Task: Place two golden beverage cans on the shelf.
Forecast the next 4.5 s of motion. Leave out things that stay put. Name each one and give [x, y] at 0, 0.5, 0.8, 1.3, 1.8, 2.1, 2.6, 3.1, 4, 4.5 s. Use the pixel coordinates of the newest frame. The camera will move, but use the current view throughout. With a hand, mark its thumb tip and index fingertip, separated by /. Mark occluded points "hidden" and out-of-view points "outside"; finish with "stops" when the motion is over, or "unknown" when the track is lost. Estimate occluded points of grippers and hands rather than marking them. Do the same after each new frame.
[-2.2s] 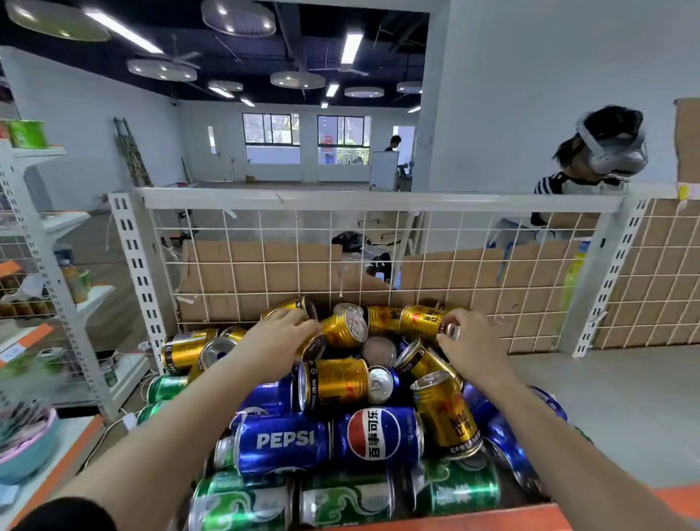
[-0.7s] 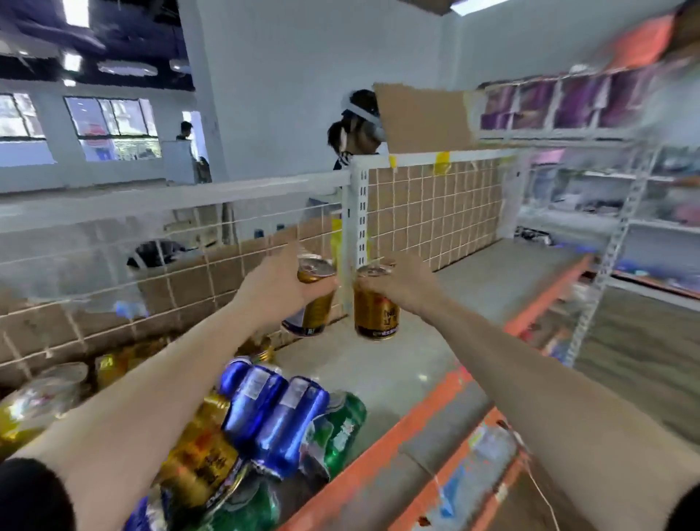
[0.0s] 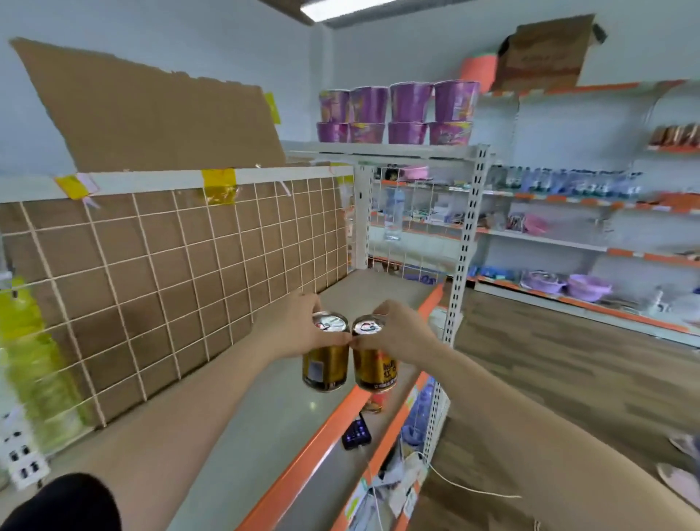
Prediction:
golden beverage can: [325, 351] [359, 279] [360, 274] [352, 267] stops
golden beverage can: [374, 354] [393, 284] [385, 272] [370, 260] [362, 262] [365, 260] [366, 258] hidden hidden hidden
left hand: [356, 334]/[322, 318] [372, 274]/[357, 268] [371, 269]/[357, 259] [356, 264]/[349, 257] [358, 262]/[335, 250] [358, 263]/[341, 253] [358, 263]/[344, 252] [350, 261]/[334, 247] outside unknown
right hand: [346, 339]/[372, 315] [381, 270]/[394, 257] [372, 261]/[383, 255] [360, 255]/[365, 249] [357, 262]/[355, 250] [360, 259]/[360, 252] [359, 257]/[362, 247] [356, 246]/[353, 239] outside unknown

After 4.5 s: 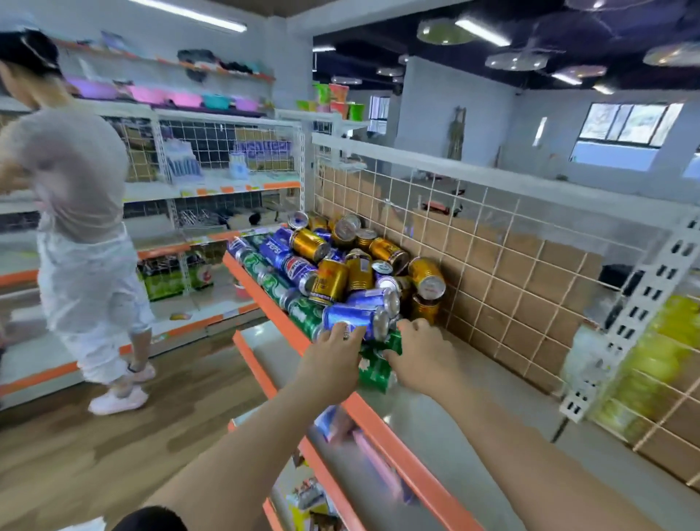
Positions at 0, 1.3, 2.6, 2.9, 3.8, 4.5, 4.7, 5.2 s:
golden beverage can: [329, 280] [328, 288] [342, 244] [404, 282] hidden hidden hidden hidden
golden beverage can: [359, 272] [356, 270] [376, 253] [445, 314] hidden hidden hidden hidden
left hand: [354, 354]/[362, 319] [350, 275]/[341, 272] [363, 242]/[359, 226] [428, 287]/[434, 260] unknown
right hand: [383, 345]/[398, 326] [347, 296]/[371, 249] [372, 248]/[398, 231] [439, 303]/[467, 301] unknown

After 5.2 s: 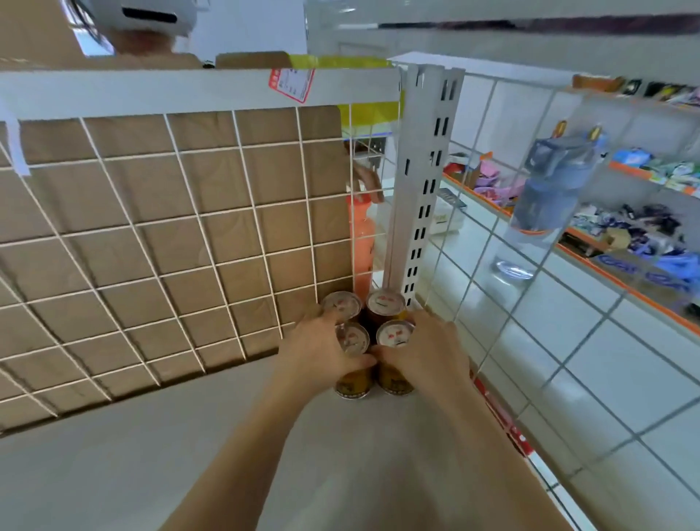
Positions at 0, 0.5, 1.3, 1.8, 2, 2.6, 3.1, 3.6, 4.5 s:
left hand: [380, 357]/[350, 309] [384, 347]/[352, 308] [187, 399]/[126, 361] outside unknown
right hand: [364, 346]/[391, 314] [389, 351]/[397, 316] [200, 397]/[213, 348] outside unknown

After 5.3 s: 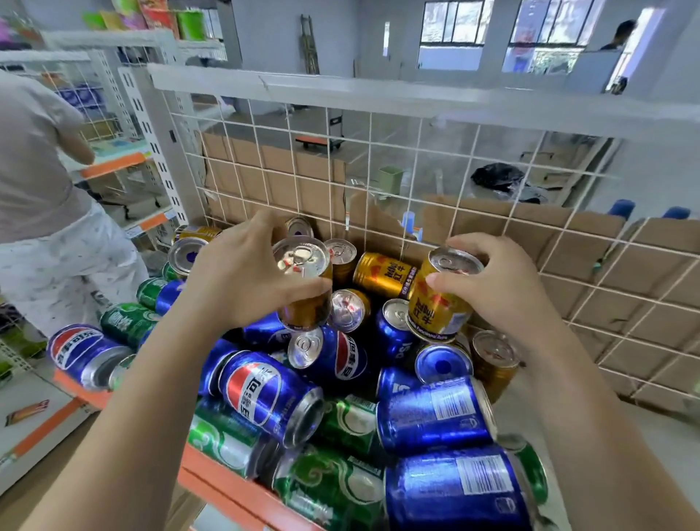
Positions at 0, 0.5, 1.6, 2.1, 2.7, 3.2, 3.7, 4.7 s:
golden beverage can: [303, 282] [485, 335] hidden hidden hidden hidden hidden hidden
golden beverage can: [443, 293] [578, 364] hidden hidden hidden hidden hidden hidden
left hand: [332, 280]/[287, 237] [531, 319]/[476, 276] unknown
right hand: [424, 275]/[441, 236] [559, 343]/[571, 286] unknown

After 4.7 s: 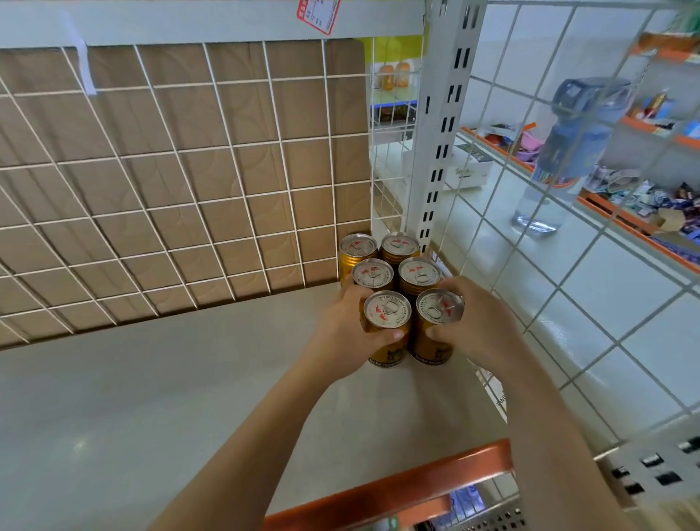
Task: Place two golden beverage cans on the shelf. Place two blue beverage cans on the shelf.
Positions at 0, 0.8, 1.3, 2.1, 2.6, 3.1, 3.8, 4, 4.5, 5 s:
left hand: [400, 329]/[378, 292] [340, 261]/[332, 244] [346, 265]/[341, 244] [73, 404]/[50, 353] outside unknown
right hand: [425, 331]/[437, 281] [417, 317]/[437, 272] [418, 316]/[431, 272] [96, 394]/[116, 345] outside unknown

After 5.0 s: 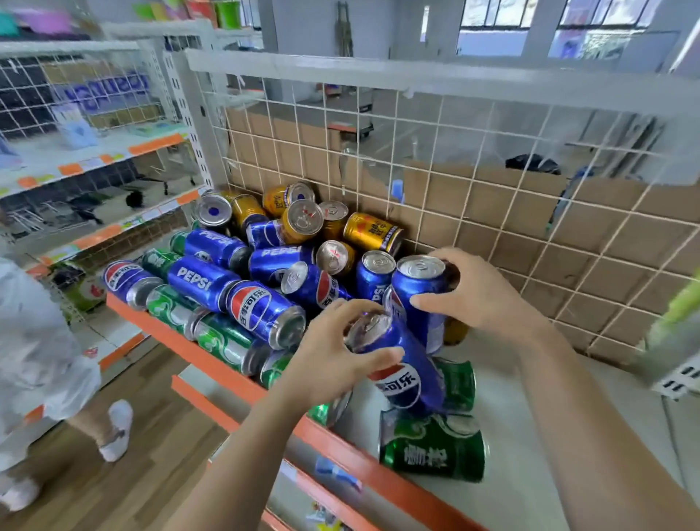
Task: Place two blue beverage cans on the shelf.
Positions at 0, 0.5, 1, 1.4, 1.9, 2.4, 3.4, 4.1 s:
blue Pepsi can: [396, 363] [511, 358] outside outside outside outside outside hidden
blue Pepsi can: [419, 303] [618, 364] outside hidden hidden outside hidden hidden
left hand: [405, 354]/[391, 314] [544, 340]/[510, 299] outside unknown
right hand: [408, 300]/[416, 266] [621, 335]/[655, 298] outside unknown

